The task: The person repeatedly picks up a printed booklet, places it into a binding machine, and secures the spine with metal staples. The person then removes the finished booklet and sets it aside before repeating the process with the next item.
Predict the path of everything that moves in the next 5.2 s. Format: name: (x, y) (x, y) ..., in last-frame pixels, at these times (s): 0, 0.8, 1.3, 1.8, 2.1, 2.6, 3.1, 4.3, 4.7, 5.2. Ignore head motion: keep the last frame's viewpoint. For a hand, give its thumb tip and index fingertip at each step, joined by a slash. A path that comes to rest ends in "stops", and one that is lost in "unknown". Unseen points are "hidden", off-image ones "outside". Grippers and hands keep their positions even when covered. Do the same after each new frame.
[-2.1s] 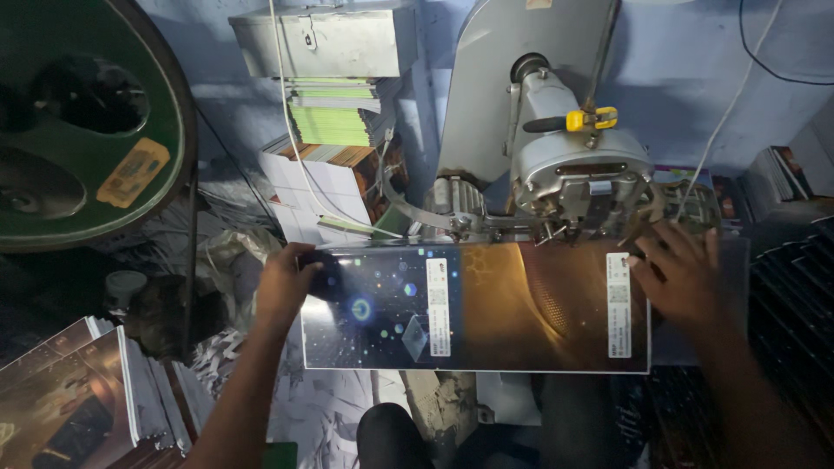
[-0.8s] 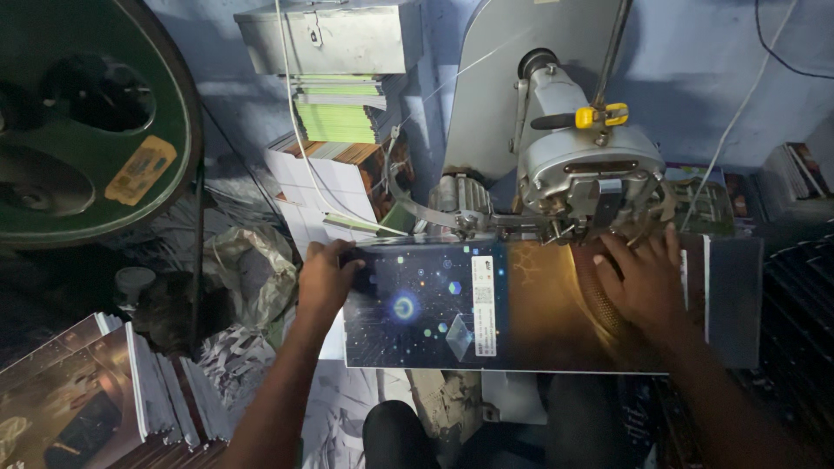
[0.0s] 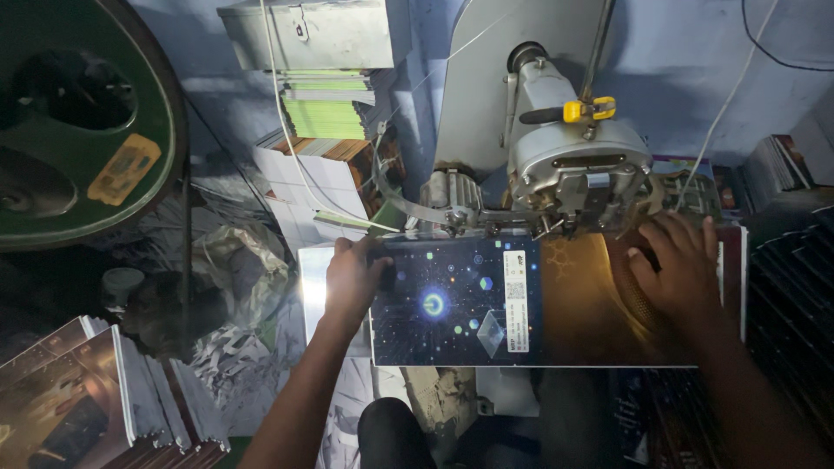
blue and gold printed booklet: (553, 298) (574, 303) (599, 300) (602, 300) (613, 299) (642, 297) (666, 295) (706, 298) (716, 297) (729, 299)
left hand: (386, 262)/(377, 241) (398, 270)/(388, 252) (419, 270)/(417, 256) (423, 269)/(422, 260) (431, 262)/(431, 265) (455, 277)/(456, 256) (475, 277)/(476, 257) (512, 273)/(521, 253) (530, 271)/(537, 253) (540, 277)/(541, 251)
right hand: (633, 256)/(646, 225) (580, 256)/(585, 239) (597, 259)/(603, 226) (601, 258)/(608, 228) (591, 257)/(602, 226) (594, 258)/(602, 229) (615, 259)/(624, 232) (582, 258)/(587, 229) (600, 259)/(605, 233) (617, 266)/(633, 233)

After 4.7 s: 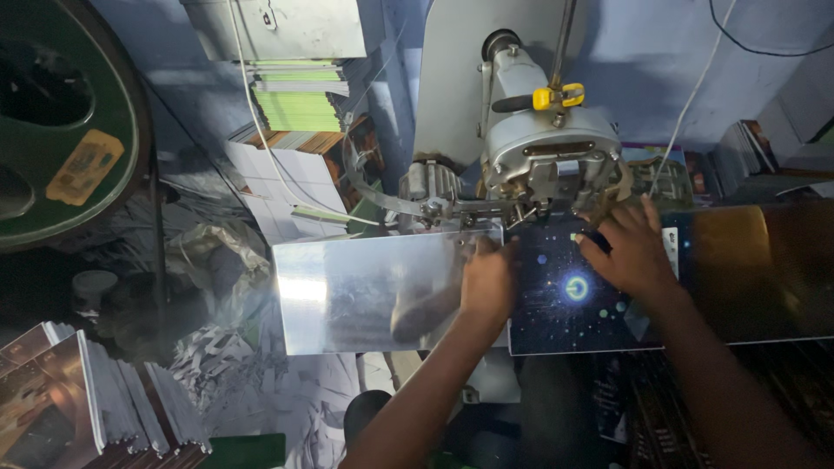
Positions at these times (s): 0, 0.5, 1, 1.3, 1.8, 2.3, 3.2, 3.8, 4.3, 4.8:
blue and gold printed booklet: (688, 279) (701, 280) (731, 284) (759, 288) outside outside outside outside stops
left hand: (510, 259)/(517, 240) (520, 265)/(520, 238) (525, 275)/(526, 238) (527, 282)/(525, 238) (528, 282)/(525, 242) (529, 278)/(523, 239) (531, 283)/(523, 242) (506, 289)/(505, 274) (470, 286)/(469, 270) (411, 282)/(401, 251)
right hand: (579, 244)/(585, 217) (597, 251)/(612, 217) (718, 263)/(688, 214) (742, 268)/(726, 224) outside outside outside (655, 285)/(666, 241) (524, 303)/(517, 268) (428, 284)/(412, 253)

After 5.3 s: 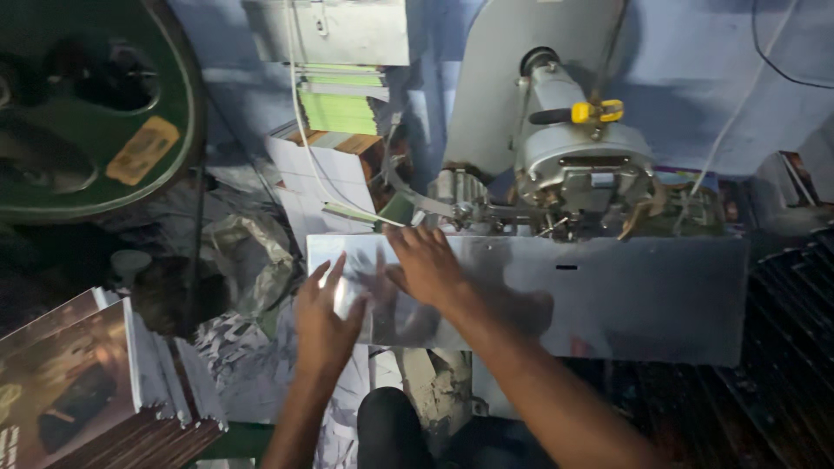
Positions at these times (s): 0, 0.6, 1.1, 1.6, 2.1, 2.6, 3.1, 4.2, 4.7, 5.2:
blue and gold printed booklet: (63, 388) (63, 388) outside outside outside (64, 398) (83, 390) (57, 388) (139, 352) (168, 337)
left hand: (364, 299)/(342, 253) (182, 365)/(137, 328) (138, 422)/(103, 384) (162, 394)/(159, 371) (255, 389)/(240, 363) (211, 310)/(205, 292) (200, 281)/(194, 283) (171, 277)/(164, 282) (122, 312)/(104, 318) (68, 319)/(40, 341)
right hand: (388, 270)/(388, 228) (381, 275)/(388, 232) (379, 275)/(383, 231) (375, 276)/(381, 238) (260, 340)/(257, 346) (307, 328)/(311, 303) (315, 322)/(312, 303) (298, 322)/(295, 311) (359, 282)/(351, 273) (389, 272)/(379, 263)

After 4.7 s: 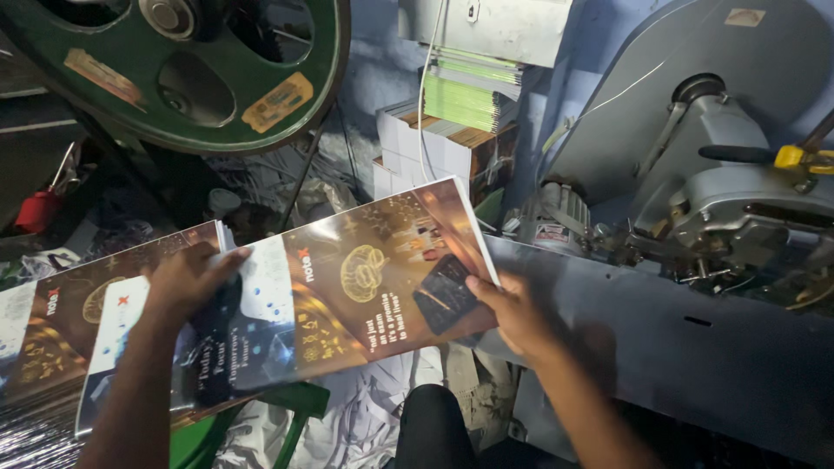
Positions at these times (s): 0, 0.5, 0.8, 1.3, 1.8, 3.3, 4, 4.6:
blue and gold printed booklet: (289, 306) (316, 297) (326, 285) (335, 248) (328, 241) (343, 247) (397, 255) (449, 291)
left hand: (239, 257)/(219, 258) (194, 253)/(164, 267) (158, 283)/(136, 292) (125, 304)/(96, 265) (89, 237)/(93, 236) (136, 175)/(128, 153) (256, 160)/(253, 143) (326, 206)/(322, 191)
right hand: (472, 282)/(461, 270) (505, 279)/(493, 267) (517, 276)/(505, 267) (545, 247)/(533, 240) (611, 210)/(539, 233) (543, 303)/(536, 290) (575, 282)/(563, 282) (623, 306)/(631, 315)

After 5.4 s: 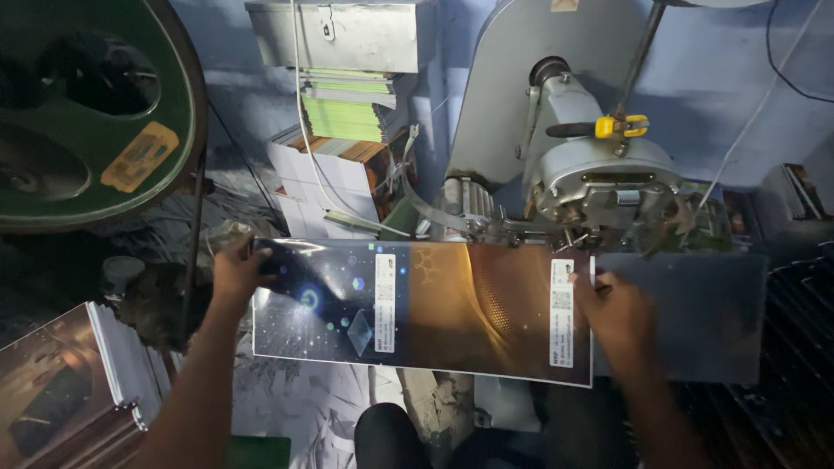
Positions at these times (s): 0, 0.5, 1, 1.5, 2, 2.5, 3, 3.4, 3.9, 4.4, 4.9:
blue and gold printed booklet: (416, 307) (433, 308) (441, 308) (444, 309) (471, 311) (500, 312) (511, 313) (523, 316) (557, 314) (574, 314) (597, 316)
left hand: (268, 253)/(261, 235) (281, 254)/(269, 235) (288, 257)/(276, 237) (292, 260)/(277, 235) (315, 260)/(310, 239) (344, 261)/(337, 240) (352, 261)/(346, 239) (360, 261)/(355, 240) (389, 264)/(383, 242) (405, 264)/(398, 241) (415, 279)/(412, 259)
right hand: (573, 278)/(590, 296) (590, 280)/(610, 247) (601, 285)/(615, 247) (603, 287)/(617, 246) (632, 286)/(651, 248) (666, 289)/(684, 249) (677, 289)/(697, 247) (605, 270)/(616, 249) (619, 275)/(635, 249) (637, 276)/(655, 249) (597, 267)/(602, 253)

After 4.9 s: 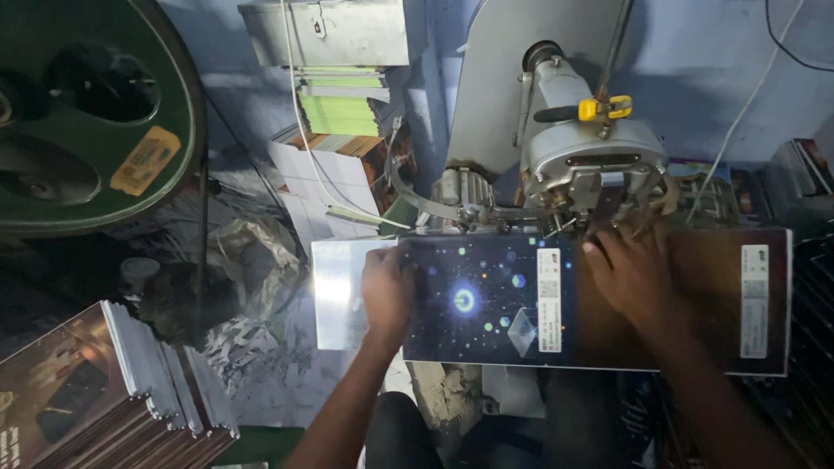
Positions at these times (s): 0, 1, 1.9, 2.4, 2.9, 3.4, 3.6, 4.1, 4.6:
blue and gold printed booklet: (588, 298) (611, 300) (659, 298) (679, 298) (685, 298) (716, 298) (726, 297) stops
left hand: (407, 267)/(403, 248) (432, 273)/(433, 252) (472, 276)/(478, 253) (492, 274)/(499, 252) (496, 278)/(505, 252) (518, 282)/(536, 255) (531, 287)/(545, 257) (536, 288)/(550, 260) (536, 291)/(547, 262)
right hand: (588, 250)/(593, 236) (607, 252)/(613, 230) (598, 247)/(608, 225) (619, 246)/(633, 239) (618, 248)/(629, 229) (595, 255)/(604, 227) (605, 255)/(611, 223) (611, 254)/(620, 228) (609, 258)/(615, 230)

